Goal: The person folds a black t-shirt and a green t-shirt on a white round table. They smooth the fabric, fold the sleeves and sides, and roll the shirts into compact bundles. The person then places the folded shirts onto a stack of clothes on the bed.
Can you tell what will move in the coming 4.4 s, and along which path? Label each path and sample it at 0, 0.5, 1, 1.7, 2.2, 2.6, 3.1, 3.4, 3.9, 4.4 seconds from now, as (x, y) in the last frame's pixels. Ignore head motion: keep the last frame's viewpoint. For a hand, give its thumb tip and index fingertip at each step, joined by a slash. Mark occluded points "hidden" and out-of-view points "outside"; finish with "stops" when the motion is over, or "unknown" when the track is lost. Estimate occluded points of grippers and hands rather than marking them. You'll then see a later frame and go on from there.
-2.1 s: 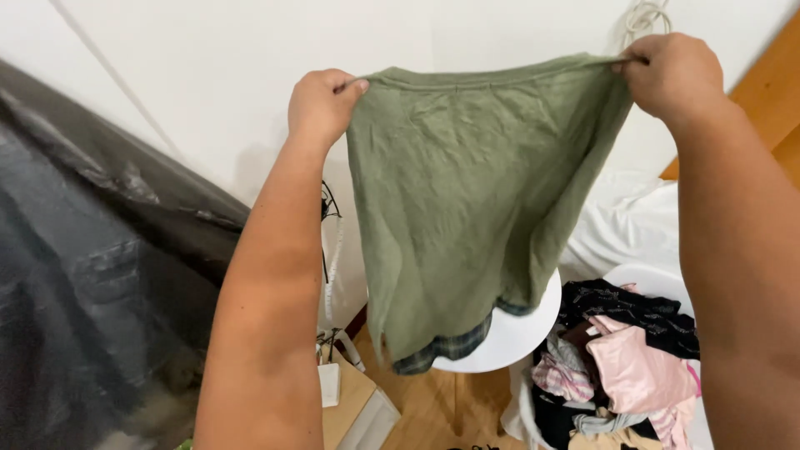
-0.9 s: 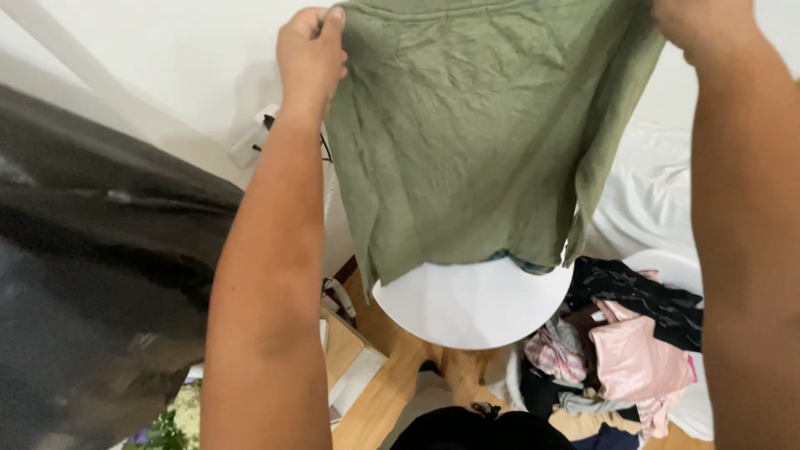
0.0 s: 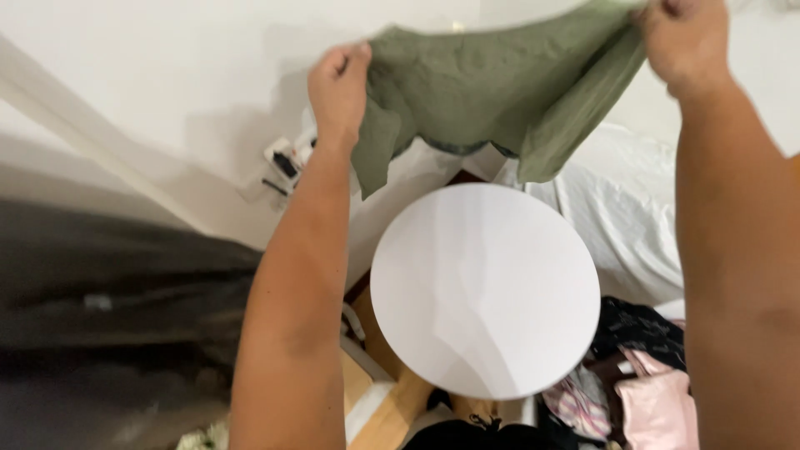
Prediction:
green long-sleeve shirt with plaid hem: (481, 87) (463, 204) (469, 239) (476, 219) (483, 215) (488, 204) (498, 196) (491, 195) (499, 219) (485, 241)
left hand: (359, 46)/(365, 53) (405, 258)/(400, 255) (417, 337)/(417, 335) (555, 231)/(553, 227) (597, 212)/(588, 217) (611, 195)/(602, 175) (652, 241)/(663, 247) (654, 232)/(665, 222) (719, 211)/(720, 207) (549, 187)/(562, 178)
right hand: (652, 7)/(656, 6) (565, 233)/(565, 230) (557, 320)/(555, 314) (592, 239)/(589, 228) (596, 227)/(599, 214) (587, 260)/(594, 241) (722, 207)/(677, 204) (705, 211)/(697, 204) (762, 232)/(764, 221) (578, 216)/(574, 209)

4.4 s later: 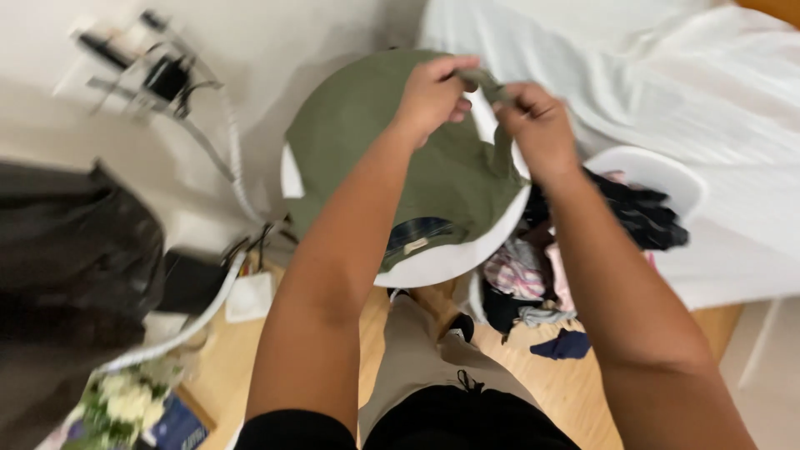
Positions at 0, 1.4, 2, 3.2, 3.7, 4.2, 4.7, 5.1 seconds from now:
green long-sleeve shirt with plaid hem: (400, 156) (385, 140) (387, 135) (400, 139) (384, 130) (382, 135) (365, 129) (366, 136)
left hand: (465, 77)/(480, 62) (367, 204)/(366, 180) (381, 199)/(373, 175) (435, 196)/(419, 181) (290, 241)/(305, 240) (265, 216)/(286, 206) (188, 187)/(206, 176) (334, 209)/(333, 205)
right hand: (499, 110)/(495, 101) (481, 177)/(480, 161) (508, 200)/(506, 180) (483, 155)/(505, 127) (345, 217)/(336, 181) (303, 236)/(299, 210) (308, 236)/(298, 209) (391, 158)/(375, 165)

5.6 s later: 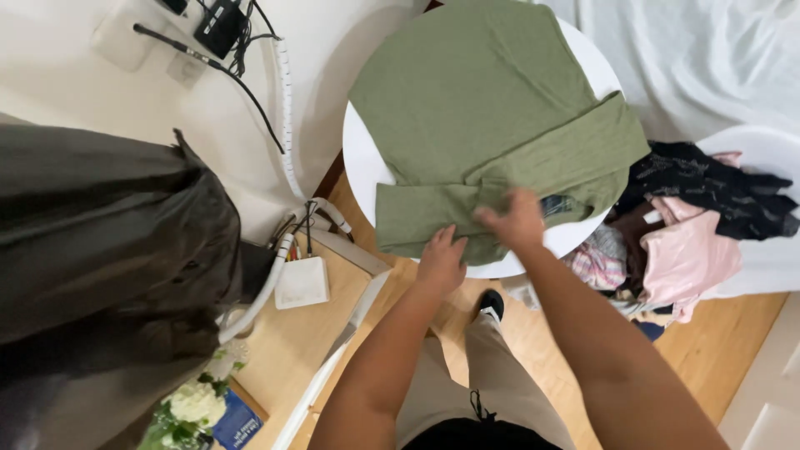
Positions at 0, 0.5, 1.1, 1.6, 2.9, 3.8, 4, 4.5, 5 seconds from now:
left hand: (462, 264)/(466, 236) (461, 233)/(450, 227) (426, 223)/(405, 216) (385, 251)/(390, 247) (487, 211)/(435, 191) (471, 217)/(426, 186) (483, 207)/(432, 180) (492, 235)/(440, 201) (474, 194)/(437, 173)
right hand: (480, 215)/(509, 197) (509, 171)/(505, 169) (555, 162)/(552, 157) (554, 159)/(552, 151) (523, 195)/(533, 149) (536, 190)/(550, 148) (549, 182)/(566, 143) (557, 217)/(579, 179) (554, 188)/(568, 153)

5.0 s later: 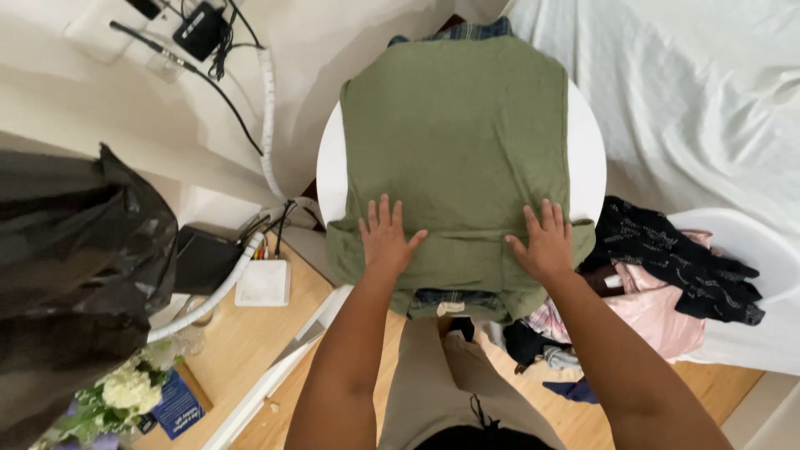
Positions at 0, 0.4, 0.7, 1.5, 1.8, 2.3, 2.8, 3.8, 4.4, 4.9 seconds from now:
green long-sleeve shirt with plaid hem: (458, 162) (455, 155) (455, 159) (455, 173) (454, 179) (459, 174) (465, 179) (455, 137) (463, 230) (466, 233)
left hand: (426, 231)/(393, 204) (416, 205)/(393, 193) (414, 200)/(392, 176) (413, 200)/(387, 185) (410, 191)/(380, 183) (410, 121)/(405, 114) (421, 101)/(421, 85) (381, 15)/(363, 3) (404, 254)/(388, 241) (416, 297)/(394, 279)
right hand: (508, 238)/(529, 205) (517, 211)/(531, 199) (516, 204)/(532, 184) (521, 192)/(536, 185) (522, 189)/(534, 184) (527, 117)/(531, 100) (531, 100)/(526, 82) unknown

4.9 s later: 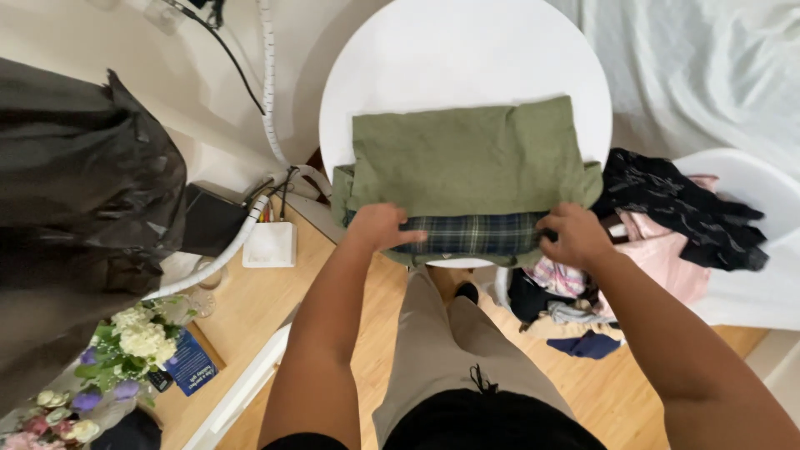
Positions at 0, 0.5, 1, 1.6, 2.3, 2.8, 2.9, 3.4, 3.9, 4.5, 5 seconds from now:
green long-sleeve shirt with plaid hem: (465, 179) (457, 175) (471, 120) (452, 98) (441, 95) (446, 102) (447, 105) (424, 94) (434, 115) (443, 133) (450, 150)
left hand: (419, 244)/(397, 229) (475, 137)/(480, 118) (490, 87)/(481, 56) (336, 75)/(332, 90) (325, 55)/(345, 81) (377, 88)/(383, 81) (377, 98)/(380, 89) (389, 189)/(380, 186) (408, 202)/(407, 185) (452, 248)/(455, 237) (416, 262)/(422, 258)
right hand: (547, 235)/(543, 226) (520, 121)/(543, 96) (520, 65)/(560, 42) (378, 100)/(384, 102) (348, 127)/(360, 128) (431, 128)/(444, 112) (447, 143)/(466, 123) (445, 104)/(439, 72) (486, 172)/(482, 151) (486, 246)/(476, 223) (513, 264)/(498, 243)

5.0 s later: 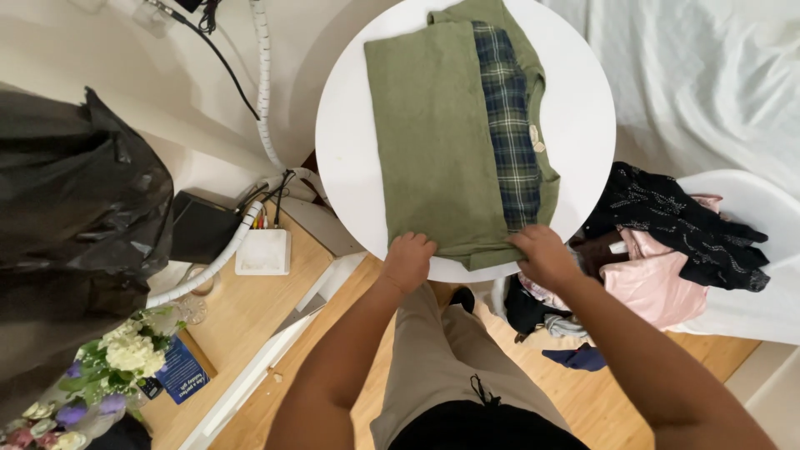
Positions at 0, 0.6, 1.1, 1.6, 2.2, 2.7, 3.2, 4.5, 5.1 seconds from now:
green long-sleeve shirt with plaid hem: (460, 140) (447, 97) (444, 90) (445, 87) (450, 90) (444, 120) (439, 132) (442, 181) (439, 177)
left hand: (422, 257)/(428, 253) (395, 151)/(399, 144) (430, 153)/(435, 138) (470, 108)/(474, 96) (475, 87)/(468, 95) (441, 179)/(446, 157) (417, 107)/(419, 92) (399, 192)/(401, 187) (456, 175)/(467, 160)
right hand: (523, 261)/(508, 238) (505, 131)/(498, 118) (470, 134)/(469, 106) (507, 113)/(519, 109) (516, 128)/(522, 115) (504, 168)/(499, 142) (476, 84)/(471, 59) (484, 195)/(477, 183) (500, 176)/(503, 178)

